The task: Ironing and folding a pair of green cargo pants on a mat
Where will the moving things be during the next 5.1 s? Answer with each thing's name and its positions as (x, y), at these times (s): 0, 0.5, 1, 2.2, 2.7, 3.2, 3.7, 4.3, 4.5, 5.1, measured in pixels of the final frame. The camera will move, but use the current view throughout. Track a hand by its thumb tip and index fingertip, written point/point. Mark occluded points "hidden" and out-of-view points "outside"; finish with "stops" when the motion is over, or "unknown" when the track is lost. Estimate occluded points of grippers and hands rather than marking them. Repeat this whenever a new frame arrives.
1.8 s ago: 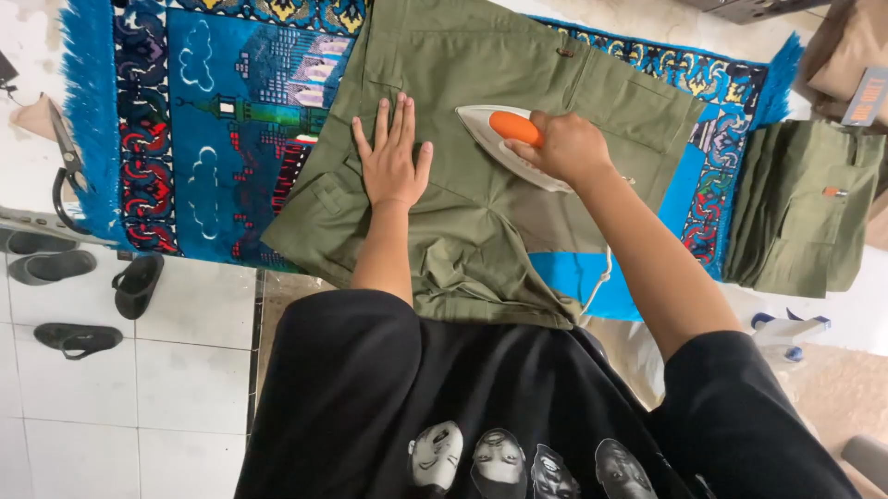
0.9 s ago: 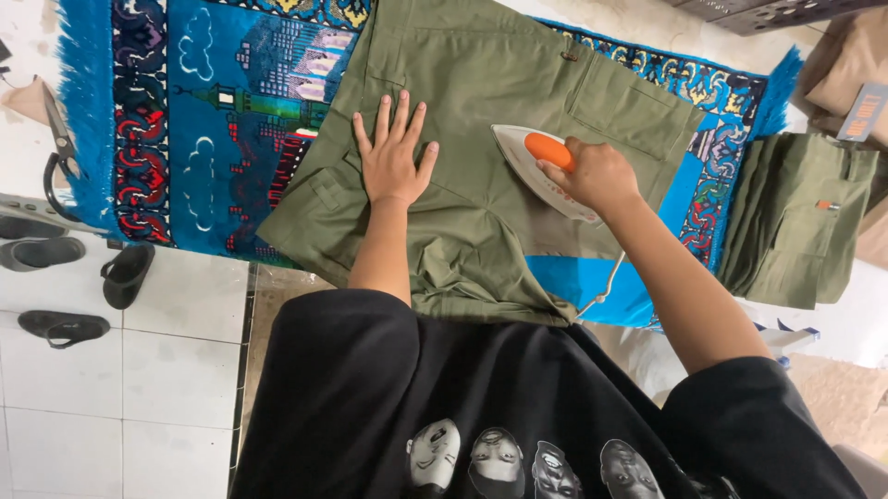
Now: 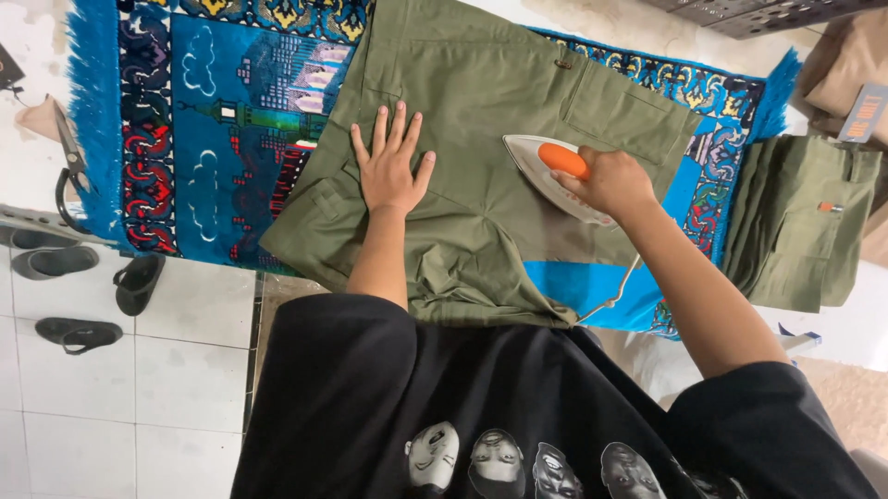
white iron with orange handle: (562, 175) (534, 163) (521, 175) (643, 401) (813, 356) (788, 343) (800, 351) (786, 350) stops
left hand: (433, 151)/(420, 112) (432, 151)/(419, 112) (431, 148)/(421, 111) (534, 315)/(546, 280) (470, 314)/(388, 276) (395, 293)/(385, 279) (360, 286)/(369, 259) (318, 243)/(322, 221) (327, 249)/(326, 222) (343, 142)/(311, 90)
right hand: (558, 180)/(584, 167) (528, 170)/(554, 155) (515, 183)/(541, 171) (656, 420)/(656, 414) (824, 367)/(833, 375) (797, 363)/(801, 362) (776, 353)/(803, 370) (666, 366)/(666, 381) (564, 342)/(571, 334) (624, 215)/(668, 202)

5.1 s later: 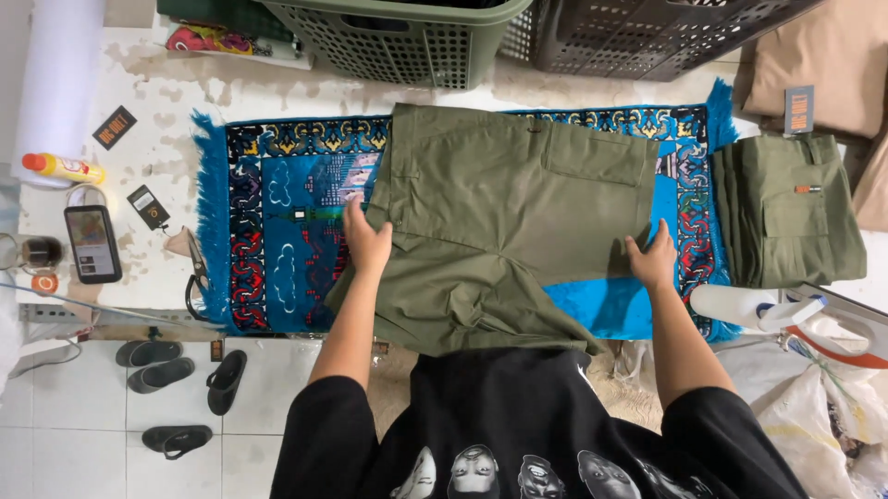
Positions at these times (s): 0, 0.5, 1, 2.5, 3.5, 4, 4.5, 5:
green cargo shorts: (488, 229) (503, 228) (506, 169) (485, 187) (480, 184) (477, 187) (485, 185) (478, 192)
left hand: (387, 225)/(360, 194) (419, 163)/(402, 163) (339, 120)/(329, 110) (344, 254)/(334, 251) (374, 152)/(363, 162) (406, 200)/(397, 174) (449, 269)/(440, 242) (575, 341)/(558, 322)
right hand: (628, 236)/(663, 217) (627, 209)/(637, 199) (711, 101)/(715, 106) (586, 306)/(614, 301) (583, 294)/(611, 293) (573, 301)/(605, 300) (609, 305)/(609, 304) (599, 262)/(618, 233)

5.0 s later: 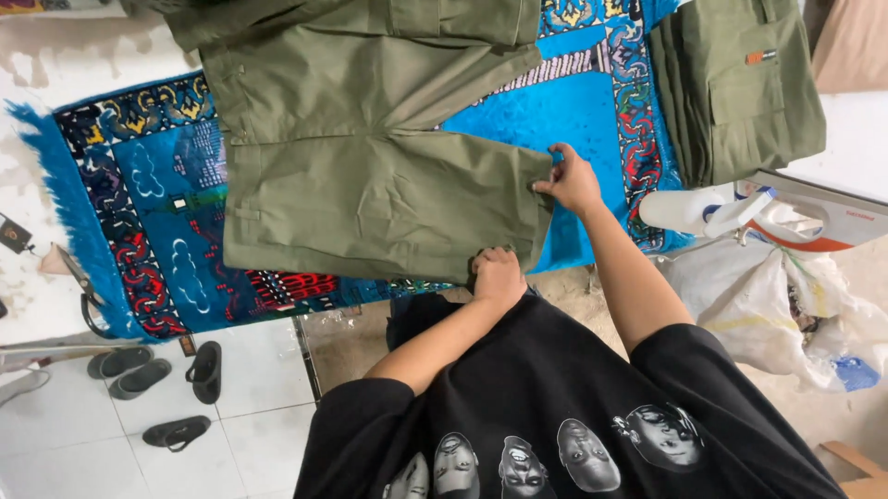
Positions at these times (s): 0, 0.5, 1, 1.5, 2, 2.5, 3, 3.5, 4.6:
green cargo shorts: (382, 134) (386, 136) (390, 134) (396, 132) (392, 136) (400, 135) stops
left hand: (521, 279)/(501, 263) (533, 287)/(534, 277) (542, 282)/(538, 288) (499, 255)/(484, 222) (401, 250)/(373, 230) (288, 236)/(230, 238) (276, 235)/(239, 203) (304, 180)/(289, 150) (385, 213)/(371, 166)
right hand: (534, 189)/(551, 152) (557, 147)/(546, 119) (563, 123)/(547, 128) (504, 186)/(524, 146) (487, 217)/(506, 174) (447, 248)/(455, 210) (445, 252)/(451, 215) (448, 253)/(454, 216) (463, 188)/(498, 150)

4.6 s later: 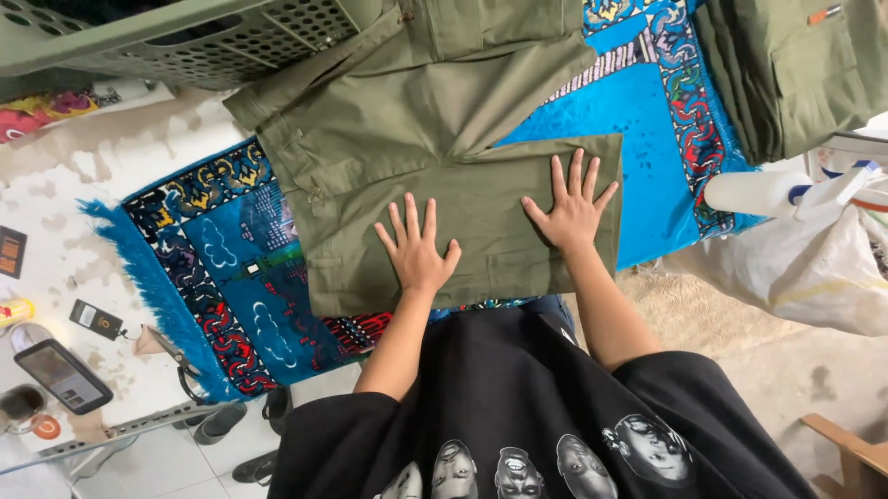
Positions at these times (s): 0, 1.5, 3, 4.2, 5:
white spray bottle with blue nozzle: (770, 194) (770, 194) (697, 187) (520, 280) (603, 288)
left hand: (450, 242)/(432, 200) (421, 288)/(393, 262) (552, 308)/(562, 242) (396, 321)/(327, 312) (365, 313)/(361, 311)
right hand: (524, 203)/(553, 159) (554, 250)/(577, 213) (683, 195)/(693, 150) (502, 301)/(494, 273) (571, 300)/(577, 289)

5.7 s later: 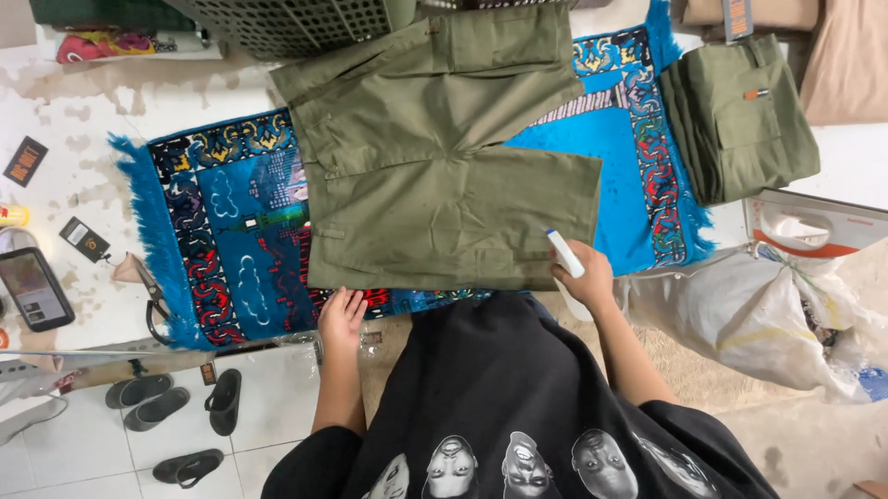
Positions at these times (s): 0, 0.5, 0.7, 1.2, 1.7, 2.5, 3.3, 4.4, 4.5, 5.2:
white iron with orange handle: (805, 229) (805, 229) (805, 229) (805, 229) (815, 232) (517, 211) (519, 170) (554, 224) (552, 220) (550, 187)
white spray bottle with blue nozzle: (570, 261) (696, 192) (687, 180) stops
left hand: (344, 285)/(343, 289) (472, 291)/(449, 284) (531, 300)/(541, 261) (540, 295)/(548, 273) (503, 269)/(500, 259) (490, 295)/(495, 268) (480, 293)/(480, 263) (478, 262)/(461, 231) stops
right hand: (549, 271)/(558, 250) (702, 173)/(734, 164) (673, 165)/(731, 145) (765, 252)/(811, 281) (827, 241)/(851, 251) (518, 217)/(531, 200) (532, 166)/(530, 155) (572, 229)/(566, 211) (568, 222)/(567, 205) (563, 192)/(566, 179)

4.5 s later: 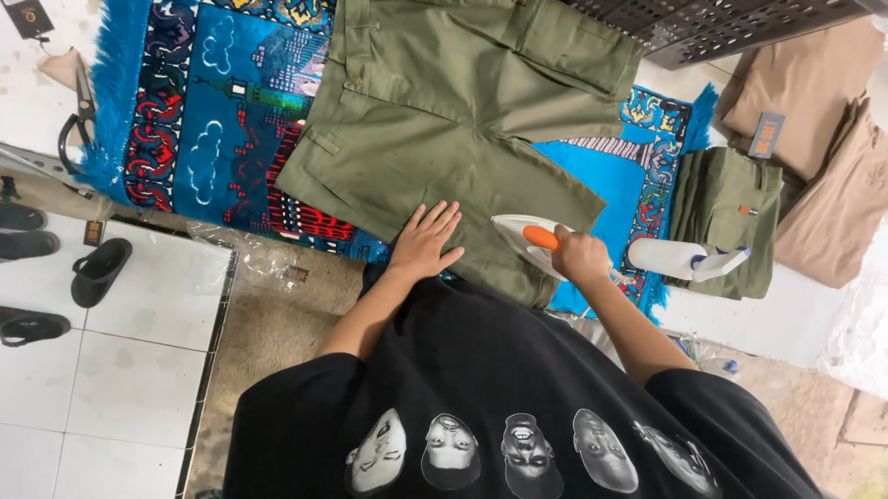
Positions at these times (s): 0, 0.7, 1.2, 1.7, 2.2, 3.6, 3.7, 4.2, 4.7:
white iron with orange handle: (538, 244) (551, 216) (551, 209) (547, 207) (537, 244) (517, 182) (508, 173) (541, 247) (533, 247)
left hand: (464, 252)/(460, 214) (462, 253)/(460, 215) (461, 252)/(460, 215) (461, 253)/(458, 214) (460, 254)/(459, 215) (411, 260)/(414, 230) (408, 264)/(415, 228) (403, 274)/(413, 229) (404, 270)/(412, 228)
right hand: (556, 252)/(561, 237) (564, 223)/(571, 213) (559, 215)/(571, 203) (563, 212)/(570, 203) (553, 252)/(561, 239) (526, 191)/(537, 177) (516, 183)/(529, 170) (567, 254)/(564, 240) (557, 252)/(550, 241)

